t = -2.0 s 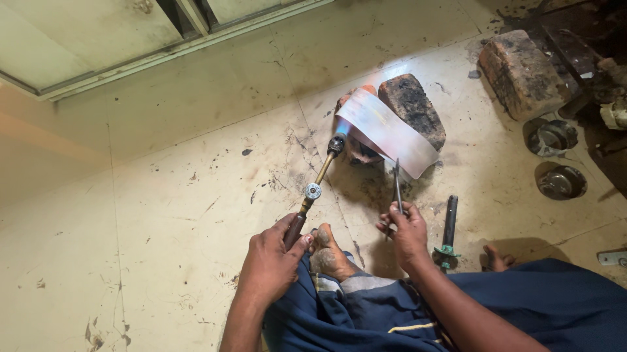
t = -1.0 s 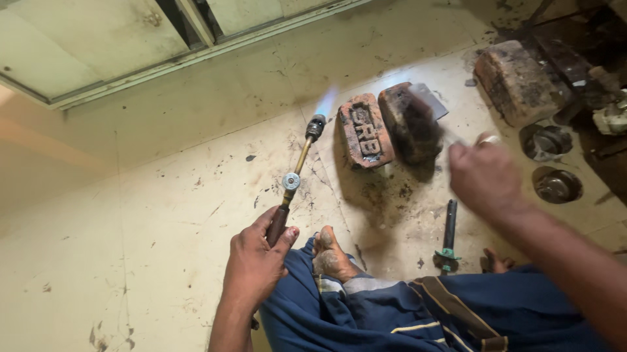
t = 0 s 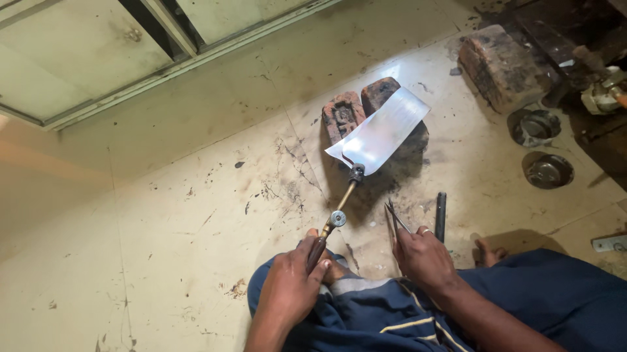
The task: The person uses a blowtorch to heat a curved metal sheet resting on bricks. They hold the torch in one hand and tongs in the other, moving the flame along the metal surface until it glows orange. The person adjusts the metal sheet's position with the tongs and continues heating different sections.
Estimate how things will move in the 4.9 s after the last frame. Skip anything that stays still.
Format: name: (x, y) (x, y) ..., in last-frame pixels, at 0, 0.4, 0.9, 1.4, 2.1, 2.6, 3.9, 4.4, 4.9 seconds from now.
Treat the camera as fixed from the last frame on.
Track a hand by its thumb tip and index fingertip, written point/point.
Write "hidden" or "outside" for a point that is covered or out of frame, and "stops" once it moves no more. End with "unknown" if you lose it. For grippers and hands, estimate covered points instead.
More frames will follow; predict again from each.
brass blowtorch with brown handle: (336, 219) (334, 228) (337, 231) (339, 231) (340, 232) (341, 233) (328, 228) (320, 226) (339, 234)
left hand: (326, 262)/(311, 232) (325, 271)/(311, 246) (327, 275)/(312, 247) (330, 275)/(317, 248) (329, 276)/(315, 252) (330, 278)/(316, 252) (319, 273)/(305, 245) (312, 272)/(298, 245) (328, 278)/(317, 250)

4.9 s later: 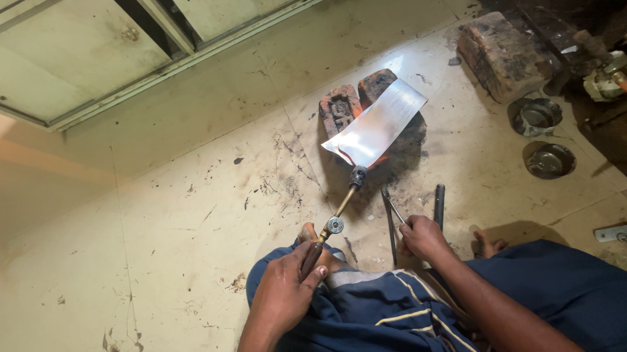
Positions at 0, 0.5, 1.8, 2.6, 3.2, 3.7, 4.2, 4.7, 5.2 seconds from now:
brass blowtorch with brown handle: (333, 225) (335, 222) (373, 140) (371, 155) (368, 166) (366, 188) (356, 189) stops
curved metal sheet: (376, 124) (376, 124) (376, 124) (376, 124) (367, 123) (358, 126) stops
metal tongs: (395, 214) (406, 214) (421, 192) (423, 164) (396, 168) (403, 215) stops
left hand: (322, 268)/(312, 240) (323, 265)/(311, 240) (371, 179)/(359, 167) (365, 196)/(353, 184) (361, 208)/(348, 189) (360, 228)/(351, 207) (354, 228)/(346, 208) stops
right hand: (401, 224)/(404, 235) (404, 216)/(399, 217) (422, 200)/(421, 208) (426, 176)/(426, 180) (399, 180)/(398, 182) (407, 225)/(405, 232) (406, 223)/(407, 228) stops

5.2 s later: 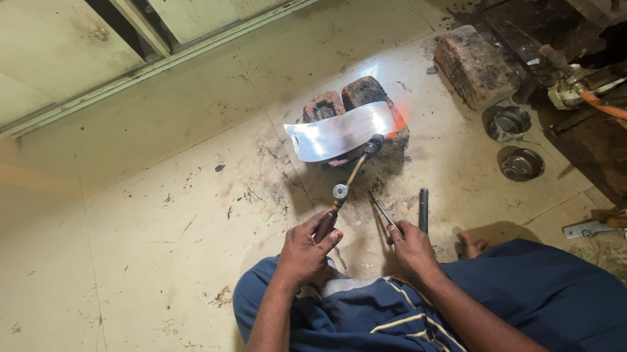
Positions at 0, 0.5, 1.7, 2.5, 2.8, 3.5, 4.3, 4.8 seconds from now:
right hand: (391, 227)/(391, 230) (389, 231)/(391, 230) (389, 231)/(390, 229) (389, 233)/(391, 230) (387, 233)/(391, 230) (383, 243)/(385, 242) (383, 249)/(386, 248) (383, 249)/(387, 246)

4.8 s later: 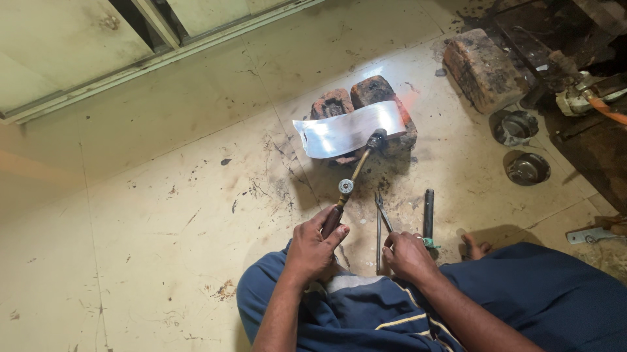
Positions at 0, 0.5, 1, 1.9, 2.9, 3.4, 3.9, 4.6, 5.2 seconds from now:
brass blowtorch with brown handle: (346, 188) (347, 187) (345, 189) (340, 214) (337, 218) (341, 217) (285, 181) (270, 139) (271, 149)
metal tongs: (383, 221) (383, 220) (383, 252) (383, 252) (383, 252) (383, 252) (377, 220) (373, 219) (398, 188)
left hand: (347, 229)/(336, 209) (348, 228)/(338, 208) (346, 228)/(334, 207) (347, 234)/(343, 214) (347, 234)/(339, 214) (348, 236)/(338, 213) (285, 220)/(274, 199) (273, 164)/(268, 160) (271, 176)/(264, 168)
right hand: (385, 250)/(389, 248) (387, 228)/(390, 216) (356, 199)/(351, 162) (341, 213)/(344, 177) (335, 204)/(360, 192) (340, 190)/(361, 196) (369, 243)/(383, 214) (392, 239)/(392, 231) (403, 210)/(399, 207)

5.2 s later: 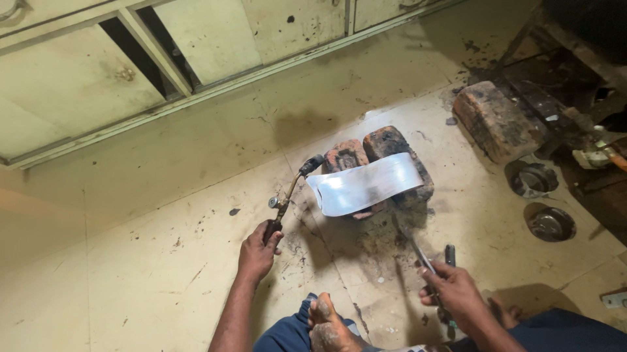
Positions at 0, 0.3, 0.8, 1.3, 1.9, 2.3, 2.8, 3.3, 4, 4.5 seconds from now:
brass blowtorch with brown handle: (281, 203) (281, 207) (279, 207) (284, 207) (329, 219) (330, 217) (314, 213) (310, 217) (309, 219) (312, 223)
curved metal sheet: (365, 184) (365, 184) (366, 186) (392, 176) (498, 201) (493, 213) (488, 196) (402, 178) (400, 186) (400, 186)
metal tongs: (421, 256) (443, 229) (437, 218) (474, 189) (603, 236) (588, 249) (591, 231) (458, 229) (434, 291) (437, 279)
black gas lighter with green handle: (450, 259) (450, 259) (450, 259) (450, 259) (450, 259) (450, 259) (450, 259) (450, 259) (450, 259) (466, 286)
left hand: (281, 233)/(273, 223) (281, 235)/(270, 225) (278, 235)/(270, 227) (283, 237)/(275, 227) (321, 238)/(312, 222) (323, 214)/(319, 221) (299, 209)/(307, 208) (292, 238)/(275, 215) (278, 295)/(264, 272) (277, 301)/(271, 287)
right hand: (423, 273)/(417, 267) (452, 243)/(444, 235) (442, 222)/(433, 216) (481, 216)/(467, 222) (595, 260)/(578, 258) (584, 278)/(566, 273) (591, 260)/(570, 259) (443, 235)/(430, 231) (431, 291)/(418, 288) (443, 292)/(442, 280)

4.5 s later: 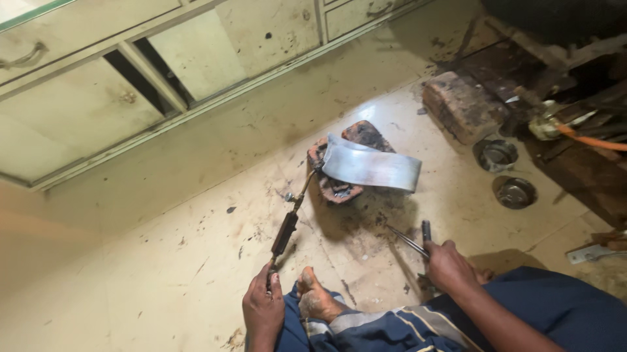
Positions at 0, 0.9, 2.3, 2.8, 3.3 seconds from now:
metal tongs: (413, 244) (433, 241) (522, 105) (397, 99) (316, 96)
black gas lighter with green handle: (427, 240) (476, 208) stops
right hand: (426, 261)/(426, 251) (450, 258)/(451, 252) (515, 131)/(520, 148) (289, 109)/(303, 108) (389, 181)/(401, 183)

